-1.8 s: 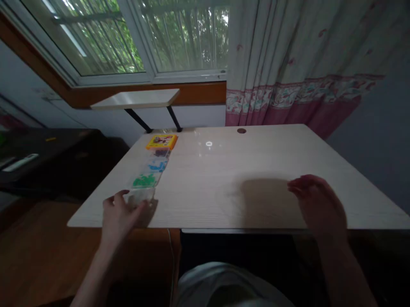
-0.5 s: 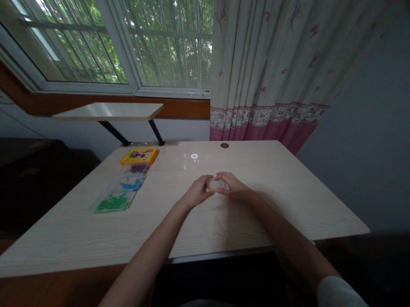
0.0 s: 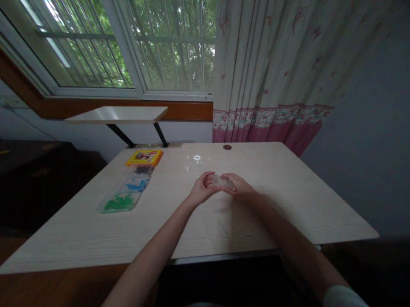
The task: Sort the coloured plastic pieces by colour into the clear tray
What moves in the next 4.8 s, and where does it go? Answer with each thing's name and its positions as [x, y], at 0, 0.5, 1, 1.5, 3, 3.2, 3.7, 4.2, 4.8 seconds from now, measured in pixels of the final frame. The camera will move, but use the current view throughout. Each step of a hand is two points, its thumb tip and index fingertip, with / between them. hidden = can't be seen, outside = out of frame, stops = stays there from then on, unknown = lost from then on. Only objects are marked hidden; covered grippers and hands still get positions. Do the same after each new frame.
small clear plastic box: [222, 182] [215, 183] [206, 175] [169, 170] [77, 200] [89, 206] [92, 205] [87, 207] [87, 207]
clear plastic case for green pieces: [119, 203] [119, 203] [119, 203] [119, 203] [119, 203] [116, 208] [125, 223] [173, 175] [174, 177]
yellow plastic pieces: hidden hidden [206, 178] [173, 174] [172, 181] [172, 181] [172, 181] hidden hidden
green plastic pieces: [119, 204] [119, 204] [119, 204] [119, 204] [119, 204] [112, 209] [120, 225] [170, 175] [172, 180]
left hand: [220, 188]/[215, 175] [217, 187]/[215, 175] [203, 176]/[199, 165] [168, 175]/[167, 167] [65, 201]/[61, 203] [72, 206]/[69, 207] [76, 196]/[78, 194] [178, 187]/[174, 170] [177, 187]/[170, 171]
right hand: [221, 189]/[219, 178] [215, 187]/[215, 180] [213, 173]/[208, 167] [182, 177]/[176, 166] [133, 216]/[126, 200] [116, 232]/[115, 214] [128, 232]/[125, 214] [174, 180]/[175, 166] [180, 188]/[175, 174]

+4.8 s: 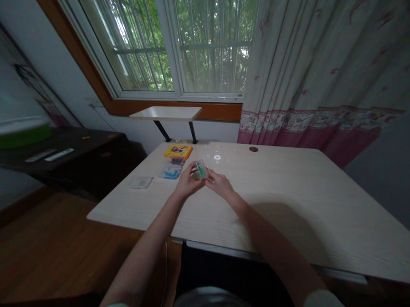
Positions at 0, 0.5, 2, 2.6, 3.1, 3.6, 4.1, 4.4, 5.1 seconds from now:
clear plastic case for green pieces: [201, 171] [201, 170] [189, 169] [145, 201] [153, 200] [158, 193] [156, 184] [152, 185] [152, 185]
clear plastic case for blue pieces: [171, 172] [171, 172] [171, 172] [171, 172] [170, 173] [170, 179] [197, 170] [188, 175] [205, 169]
green plastic pieces: [202, 172] [202, 171] [191, 179] stops
blue plastic pieces: [172, 174] [172, 174] [172, 174] [172, 174] [171, 177] [170, 181] [198, 177] [187, 180] [203, 177]
left hand: [204, 179]/[200, 164] [204, 179]/[200, 162] [188, 175]/[186, 171] [135, 197]/[129, 198] [156, 208]/[147, 199] [167, 200]/[155, 185] [167, 189]/[155, 176] [192, 176]/[192, 170] [206, 177]/[206, 160]
right hand: [206, 181]/[203, 168] [207, 180]/[204, 167] [199, 183]/[195, 174] [198, 183]/[193, 181] [167, 185]/[164, 180] [171, 185]/[171, 174] [200, 172]/[198, 167] [196, 181]/[193, 170] [212, 176]/[208, 165]

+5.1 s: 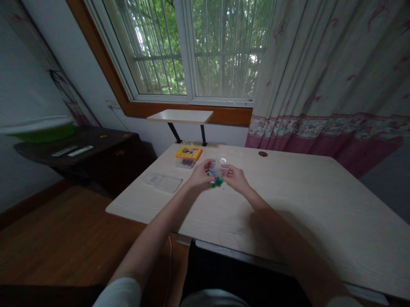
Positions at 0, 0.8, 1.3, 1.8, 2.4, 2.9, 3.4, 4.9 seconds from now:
clear plastic case for blue pieces: [217, 171] [216, 171] [207, 169] [149, 163] [167, 181] stops
clear plastic case for brown pieces: [186, 163] [186, 163] [186, 163] [186, 163] [184, 167] [200, 160] [219, 171] [209, 168]
dark brown plastic pieces: [187, 163] [187, 163] [187, 163] [187, 163] [185, 167] [201, 162] [220, 172] [215, 183]
left hand: [218, 179]/[217, 163] [208, 176]/[212, 170] [212, 173]/[206, 162] [145, 163]/[143, 162] [155, 180]/[155, 181] [208, 166]/[201, 156] [222, 182]/[218, 164] [213, 170]/[207, 164]
right hand: [223, 178]/[219, 167] [233, 179]/[226, 170] [214, 174]/[211, 164] [190, 176]/[189, 173] [186, 172]/[186, 164] [208, 170]/[207, 160] [224, 183]/[221, 177] [217, 176]/[215, 170]

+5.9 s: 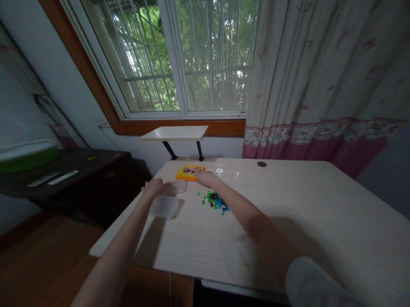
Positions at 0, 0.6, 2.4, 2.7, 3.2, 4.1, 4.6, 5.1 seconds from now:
clear plastic case for green pieces: [165, 209] [165, 209] [165, 209] [165, 209] hidden hidden hidden [180, 207]
clear plastic case for blue pieces: [164, 205] [164, 205] [164, 205] [164, 205] [166, 203] [175, 203] [191, 189] [190, 191]
clear plastic case for brown pieces: [174, 187] [176, 187] [176, 187] [176, 187] [176, 187] [181, 182] [185, 182] [190, 181]
yellow box with picture label: [190, 172] [219, 166] [217, 174] [204, 170] [186, 172] [198, 168] stops
left hand: [172, 182]/[166, 182] [225, 185]/[214, 166] [218, 190]/[211, 178] [211, 191]/[203, 178] [181, 206]/[167, 191] [180, 212]/[175, 195] [193, 198]/[188, 182] [189, 215]/[183, 197]
right hand: [198, 179]/[197, 172] [221, 189]/[220, 183] [228, 195]/[224, 182] [216, 186]/[213, 174] [193, 177]/[191, 173] [186, 187]/[184, 181] [198, 179]/[195, 176] [195, 185]/[189, 184]

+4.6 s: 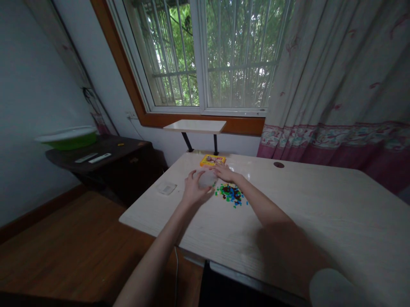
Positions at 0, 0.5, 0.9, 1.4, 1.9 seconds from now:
clear plastic case for brown pieces: [201, 172] [205, 172] [210, 172] stops
left hand: [208, 187]/[203, 172] [202, 202]/[198, 185] [208, 195]/[203, 182] [190, 184]/[186, 178] [179, 215]/[180, 209]
right hand: [213, 171]/[210, 168] [210, 176]/[204, 174] [219, 182]/[214, 185] [229, 180]/[224, 183] [229, 179]/[226, 178]

